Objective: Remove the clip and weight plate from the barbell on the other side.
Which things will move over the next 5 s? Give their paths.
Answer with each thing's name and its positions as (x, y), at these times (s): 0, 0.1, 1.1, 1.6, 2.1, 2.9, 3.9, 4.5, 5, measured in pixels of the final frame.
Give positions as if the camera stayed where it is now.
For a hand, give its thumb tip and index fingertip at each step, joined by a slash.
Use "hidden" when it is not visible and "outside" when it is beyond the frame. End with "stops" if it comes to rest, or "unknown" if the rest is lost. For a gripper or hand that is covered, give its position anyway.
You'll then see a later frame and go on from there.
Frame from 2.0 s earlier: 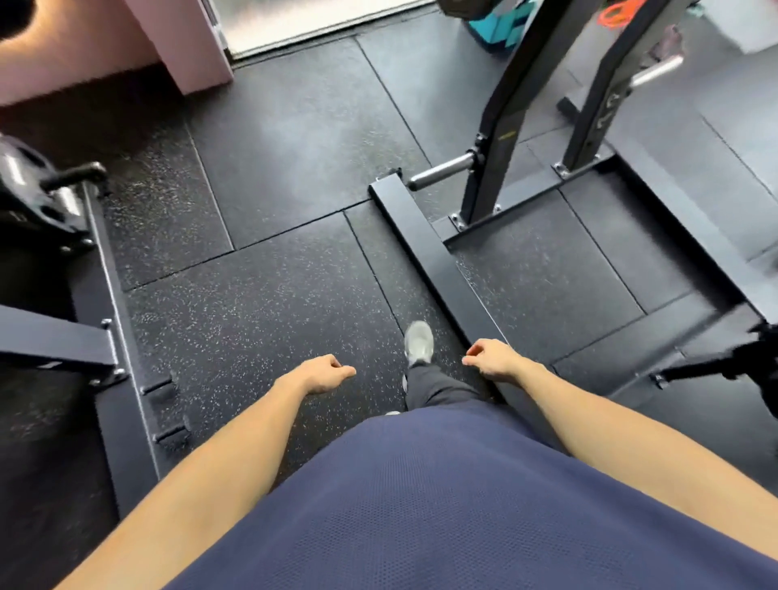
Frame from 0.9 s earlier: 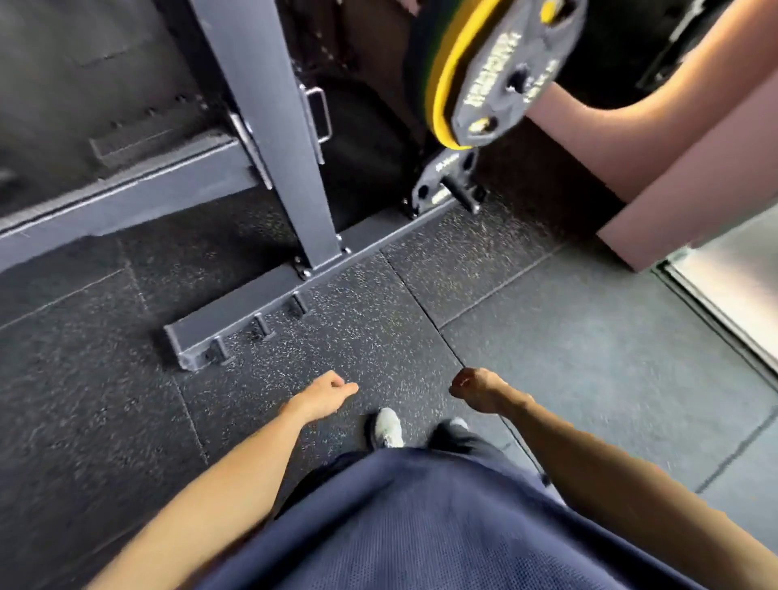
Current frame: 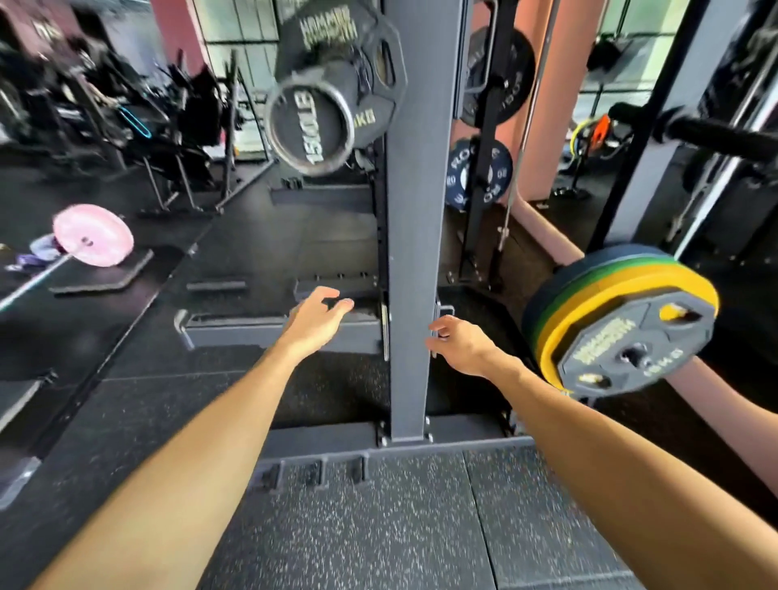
left hand: (346, 291)/(338, 289) (327, 252)/(322, 251) (298, 68)/(307, 93) (313, 65)/(321, 92) (323, 43)/(329, 60) (348, 34)/(343, 65) (347, 46)/(323, 56) (345, 43)/(321, 57) (342, 42)/(319, 62)
right hand: (428, 335)/(432, 324) (421, 296)/(424, 283) (375, 53)/(371, 41) unknown

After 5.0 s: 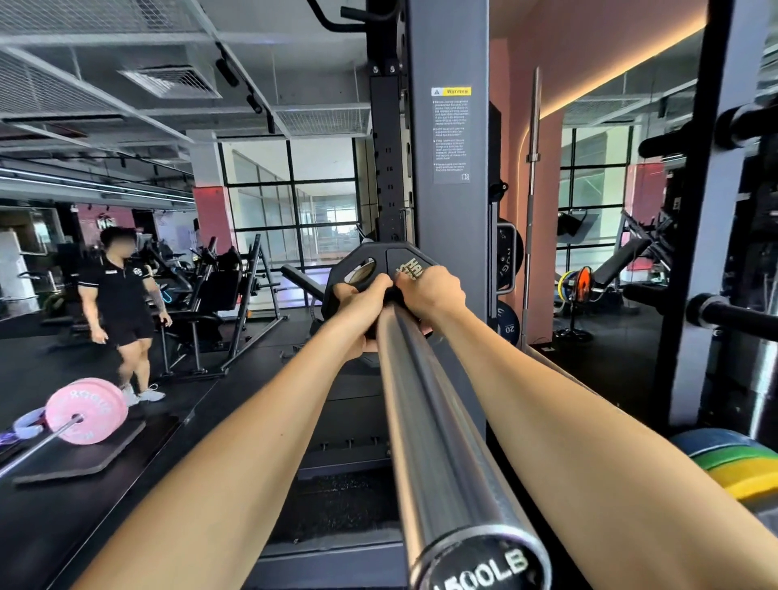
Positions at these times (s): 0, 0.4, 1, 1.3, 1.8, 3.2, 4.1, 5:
black barbell collar clip: (393, 302) (391, 302) (388, 305) (386, 307) (396, 308) (442, 443) outside (130, 506)
left hand: (391, 280)/(366, 294) (394, 283)/(397, 298) (391, 284)/(396, 305) (400, 273)/(408, 302) (392, 287)/(396, 300) (424, 389)/(475, 427) outside (115, 561)/(115, 489)
right hand: (398, 275)/(410, 291) (402, 286)/(405, 283) (382, 271)/(405, 285) (391, 273)/(405, 283) (429, 279)/(429, 301) (512, 389)/(508, 425) outside (147, 483)/(156, 494)

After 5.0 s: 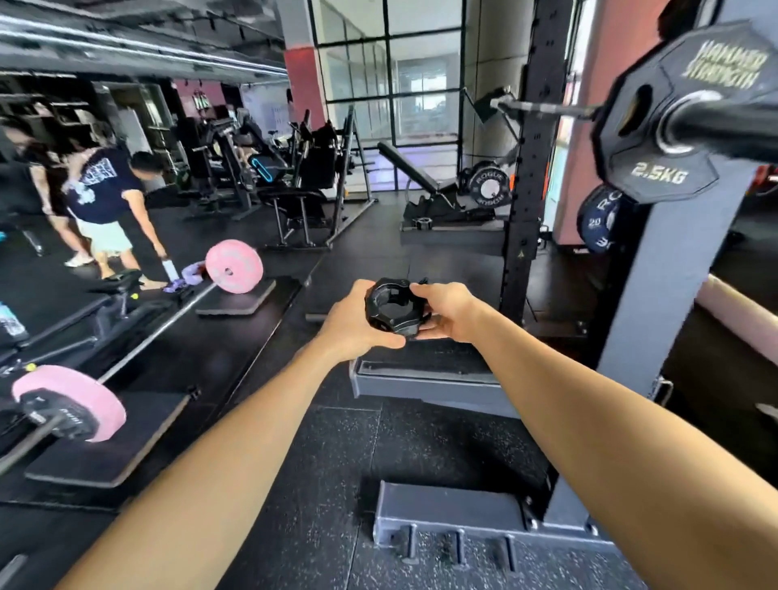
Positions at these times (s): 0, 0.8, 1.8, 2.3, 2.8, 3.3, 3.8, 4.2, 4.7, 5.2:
black barbell collar clip: (396, 307) (412, 361) stops
black 2.5 kg Hammer Strength plate: (687, 119) (687, 119) (687, 119) (687, 119) (687, 119) (687, 119) (644, 132) (679, 138) outside outside
left hand: (405, 341)/(384, 292) (413, 377)/(404, 347) (419, 352)/(402, 330) (536, 324)/(508, 286) outside (710, 142)/(671, 93) (631, 109)/(627, 64) (657, 118)/(644, 96) outside outside
right hand: (410, 290)/(411, 302) (420, 354)/(423, 360) (434, 333)/(440, 328) (558, 316)/(569, 286) outside outside (769, 125)/(773, 102) outside outside unknown

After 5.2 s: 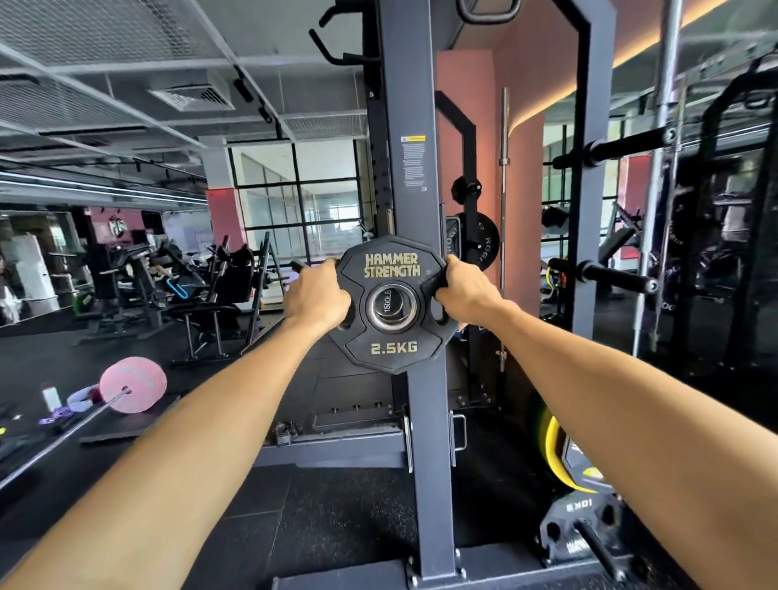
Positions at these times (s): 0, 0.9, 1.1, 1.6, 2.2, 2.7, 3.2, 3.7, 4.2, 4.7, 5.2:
black 2.5 kg Hammer Strength plate: (393, 304) (577, 240) (594, 235) (632, 227) (693, 203) (679, 145) (634, 142) (599, 153) (601, 154) stops
left hand: (328, 294)/(333, 270) (531, 225)/(529, 207) (555, 220)/(553, 206) (599, 215)/(600, 207) (662, 189)/(659, 183) (653, 130)/(658, 129) (610, 132)/(610, 126) (578, 143)/(575, 136) (581, 149)/(571, 147) (592, 228)/(570, 224) (573, 249)/(542, 240)
right hand: (447, 290)/(446, 278) (637, 227)/(637, 219) (651, 225)/(651, 217) (681, 218)/(683, 214) (739, 189)/(750, 186) (720, 136)/(730, 139) (667, 137)/(667, 138) (628, 145)/(626, 144) (626, 151)/(630, 152) (621, 226)/(612, 221) (595, 251)/(570, 236)

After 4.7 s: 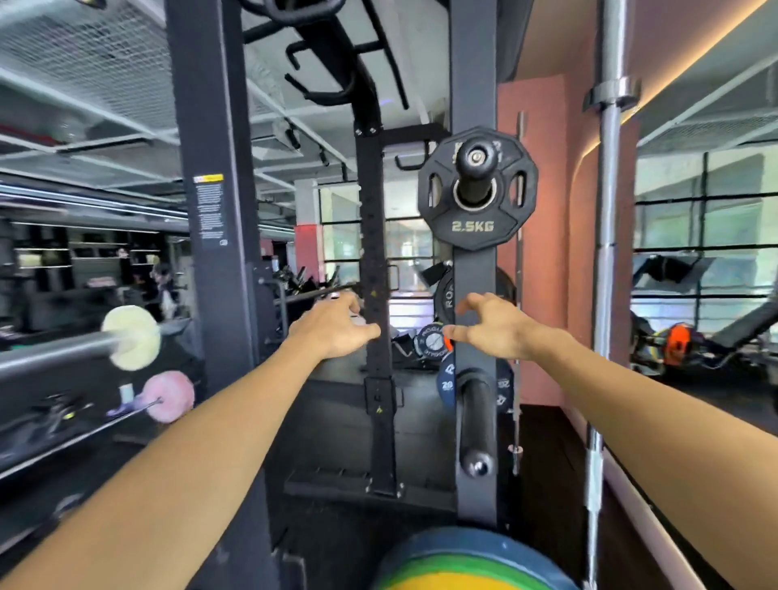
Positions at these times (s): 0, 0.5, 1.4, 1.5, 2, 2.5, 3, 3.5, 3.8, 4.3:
small cream Rogue plate: (130, 338) (130, 338) (130, 338) (130, 338) (130, 338) (126, 338) (94, 350) outside outside outside
left hand: (382, 328)/(363, 314) (94, 395)/(70, 365) outside outside (17, 337)/(29, 322) (99, 328)/(114, 317) (78, 339)/(85, 338) outside outside outside
right hand: (444, 330)/(458, 314) (191, 399)/(223, 352) outside outside (81, 349)/(124, 332) (129, 332)/(157, 321) (91, 347)/(97, 350) outside outside outside

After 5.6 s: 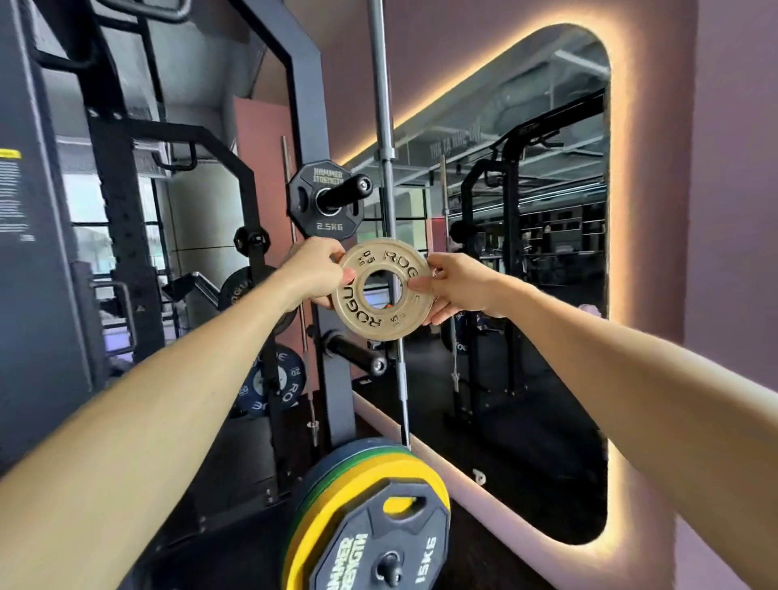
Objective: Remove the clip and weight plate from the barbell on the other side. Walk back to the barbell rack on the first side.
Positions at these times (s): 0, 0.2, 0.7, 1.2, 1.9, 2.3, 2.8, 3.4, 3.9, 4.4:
small cream Rogue plate: (382, 290) (396, 281) (406, 273) (390, 204) (357, 190) (344, 196) (334, 202) (339, 208) (339, 208) hidden
left hand: (350, 270)/(349, 268) (367, 266)/(367, 265) (373, 261)/(374, 261) (354, 188)/(360, 189) (329, 174)/(332, 174) (319, 185)/(310, 187) (308, 194)/(289, 192) (319, 297)/(305, 291) (294, 453)/(267, 458) outside
right hand: (410, 286)/(413, 283) (419, 278)/(421, 277) (420, 268)/(417, 269) (404, 202)/(395, 204) (369, 188)/(367, 191) (354, 196)/(363, 203) (345, 203)/(354, 215) (347, 285)/(351, 285) (327, 427)/(326, 420) outside

